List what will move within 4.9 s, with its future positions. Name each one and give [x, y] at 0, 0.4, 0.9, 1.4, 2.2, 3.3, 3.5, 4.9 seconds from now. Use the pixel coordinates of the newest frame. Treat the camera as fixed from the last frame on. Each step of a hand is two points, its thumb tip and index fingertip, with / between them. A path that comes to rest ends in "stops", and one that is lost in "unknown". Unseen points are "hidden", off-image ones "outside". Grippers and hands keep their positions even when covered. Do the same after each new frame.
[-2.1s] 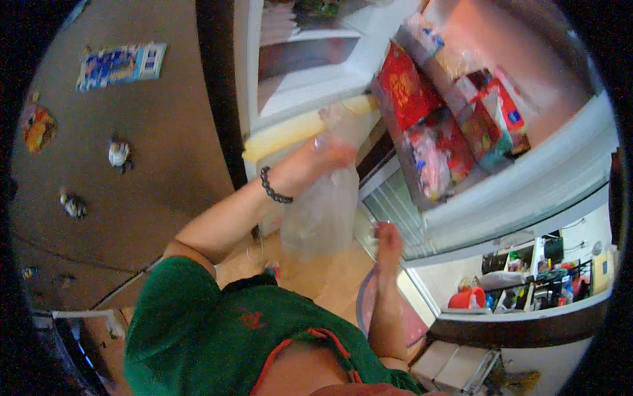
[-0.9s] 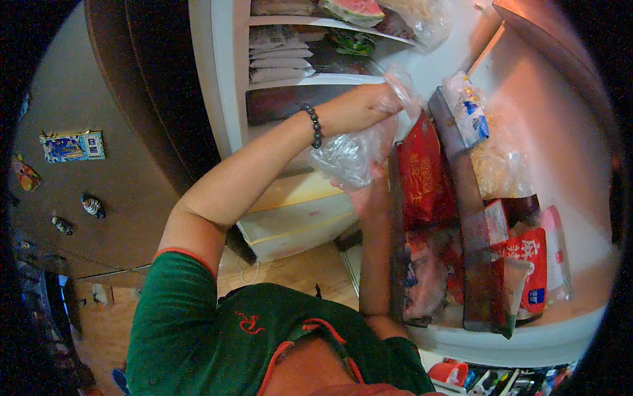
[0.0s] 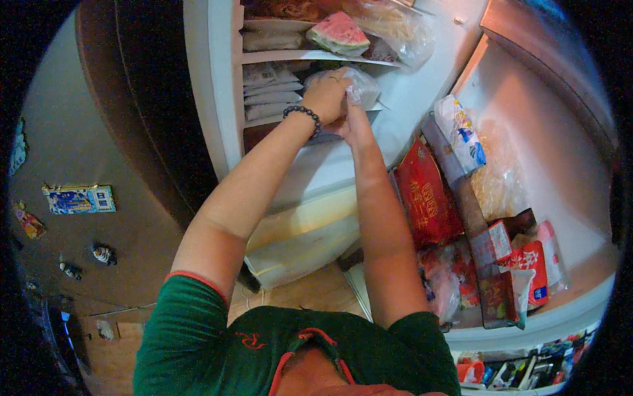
refrigerator door with shelves: [514, 188] [514, 188] [514, 188] [501, 183] [488, 211] [174, 315] [155, 327] [149, 336]
left hand: [341, 95]/[349, 81] [327, 86]/[332, 81] [345, 106]/[360, 86] [348, 137]/[350, 128] [243, 326]/[251, 318] [243, 248]/[216, 231] [225, 252]/[198, 234] [226, 375]/[215, 360]
right hand: [351, 88]/[334, 95] [344, 166]/[339, 167] [392, 320]/[386, 320] [433, 305]/[427, 303] [392, 321]/[383, 310] [363, 377]/[360, 376] [387, 382]/[383, 378] unknown

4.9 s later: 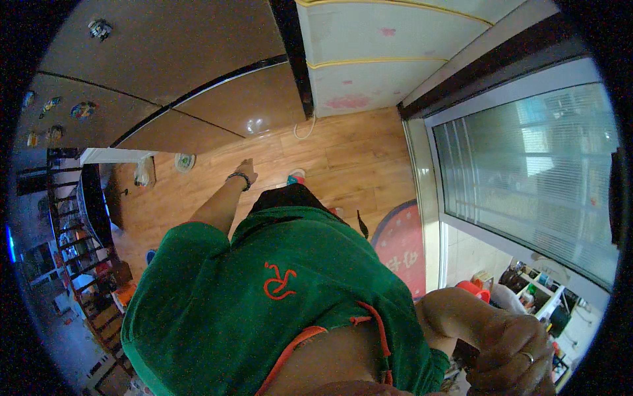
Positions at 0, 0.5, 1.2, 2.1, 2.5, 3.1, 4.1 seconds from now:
left hand: [256, 175]/[250, 158] [259, 172]/[252, 157] [255, 173]/[248, 158] [253, 173]/[247, 159] [253, 173]/[247, 159] [252, 175]/[248, 161] [282, 185]/[276, 184]

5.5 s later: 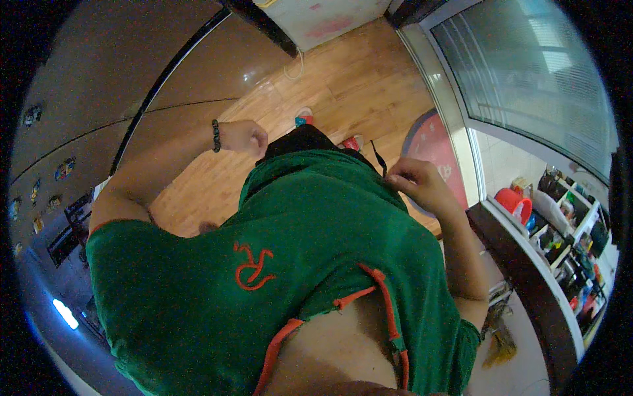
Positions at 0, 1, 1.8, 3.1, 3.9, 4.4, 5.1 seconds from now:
left hand: [260, 151]/[260, 150] [250, 171]/[241, 168] [257, 60]/[253, 57] [325, 112]/[326, 106] [426, 109]/[421, 104] [470, 141]/[466, 137] [529, 165]/[526, 161]
right hand: [392, 180]/[394, 181] [390, 261]/[387, 257] [305, 233]/[304, 234] [274, 235]/[271, 234] [421, 247]/[420, 246] [482, 262]/[480, 262] [555, 229]/[554, 228]

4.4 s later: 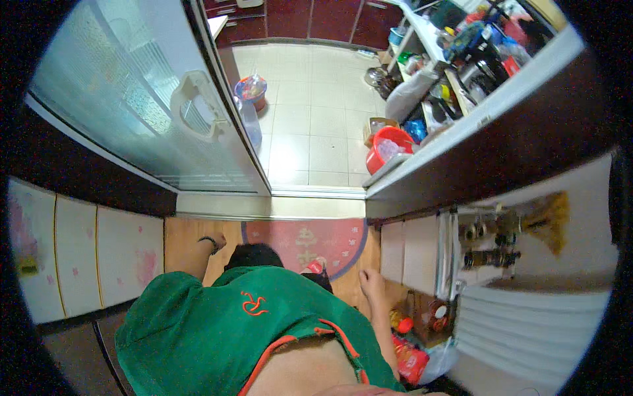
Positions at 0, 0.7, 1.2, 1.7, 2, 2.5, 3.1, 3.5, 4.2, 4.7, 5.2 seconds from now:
left hand: [225, 239]/[221, 242] [294, 149]/[292, 151] [293, 118]/[289, 123] [293, 101]/[290, 106] [293, 44]/[291, 48] [300, 25]/[299, 27] [261, 3]/[263, 6] [258, 6]/[255, 10] [265, 6]/[265, 7] stops
right hand: [361, 272]/[364, 272] [383, 115]/[383, 116] [386, 71]/[386, 73] [360, 31]/[360, 32] [349, 16]/[349, 17] outside outside [263, 2]/[262, 5] [269, 3]/[269, 4] stops

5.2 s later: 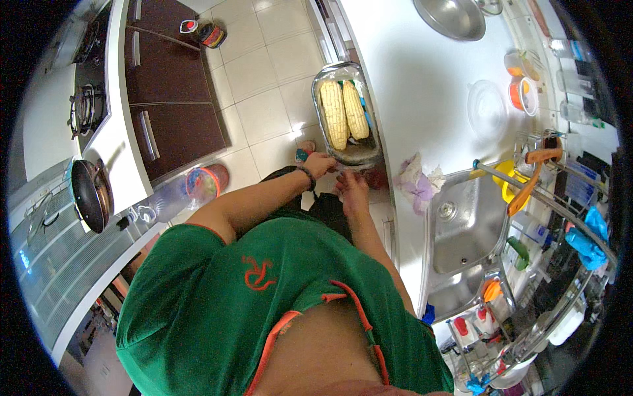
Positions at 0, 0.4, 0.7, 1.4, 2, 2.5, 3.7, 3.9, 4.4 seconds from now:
clear bin liner with corn cobs: [345, 112] [344, 111] [344, 107] [348, 113] [342, 109] [345, 110] [348, 118] [339, 113] [230, 177]
left hand: [335, 162]/[335, 164] [315, 99]/[314, 108] [330, 59]/[329, 73] [338, 111]/[340, 111] [345, 126]/[348, 104] [332, 102]/[333, 90] [345, 101]/[351, 103] [287, 108]/[299, 111] [162, 223]/[168, 219]
right hand: [348, 169]/[345, 169] [366, 144]/[362, 143] [337, 151]/[337, 146] [361, 142]/[362, 128] [351, 121]/[350, 101] [355, 133]/[358, 128] [407, 168]/[415, 159] [408, 167]/[414, 158] [405, 164]/[414, 152]

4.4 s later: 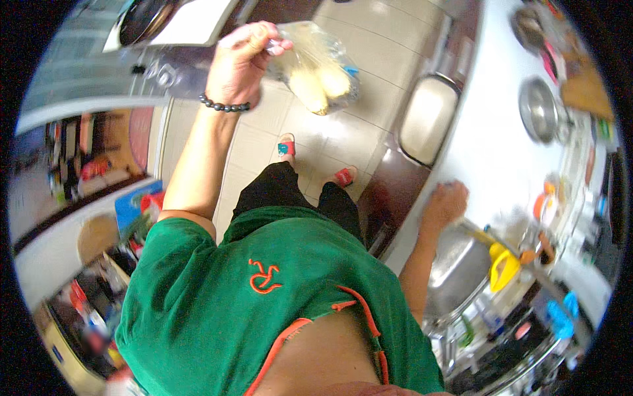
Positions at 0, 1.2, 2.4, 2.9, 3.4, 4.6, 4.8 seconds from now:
clear bin liner with corn cobs: [318, 77] [231, 92] stops
purple and white cloth: [453, 191] [372, 173] [374, 139] [434, 94] hidden [456, 94] [413, 181]
left hand: [262, 34]/[270, 38] [218, 141]/[218, 136] [377, 144]/[384, 148] [404, 129]/[400, 108] [403, 129]/[407, 108] [412, 131]/[411, 111] [408, 128]/[407, 106]
right hand: [444, 186]/[456, 182] [283, 134]/[285, 130] [393, 159]/[399, 148] [426, 112]/[432, 99] [414, 123]/[416, 118] [462, 125]/[458, 115] [427, 187]/[422, 181]

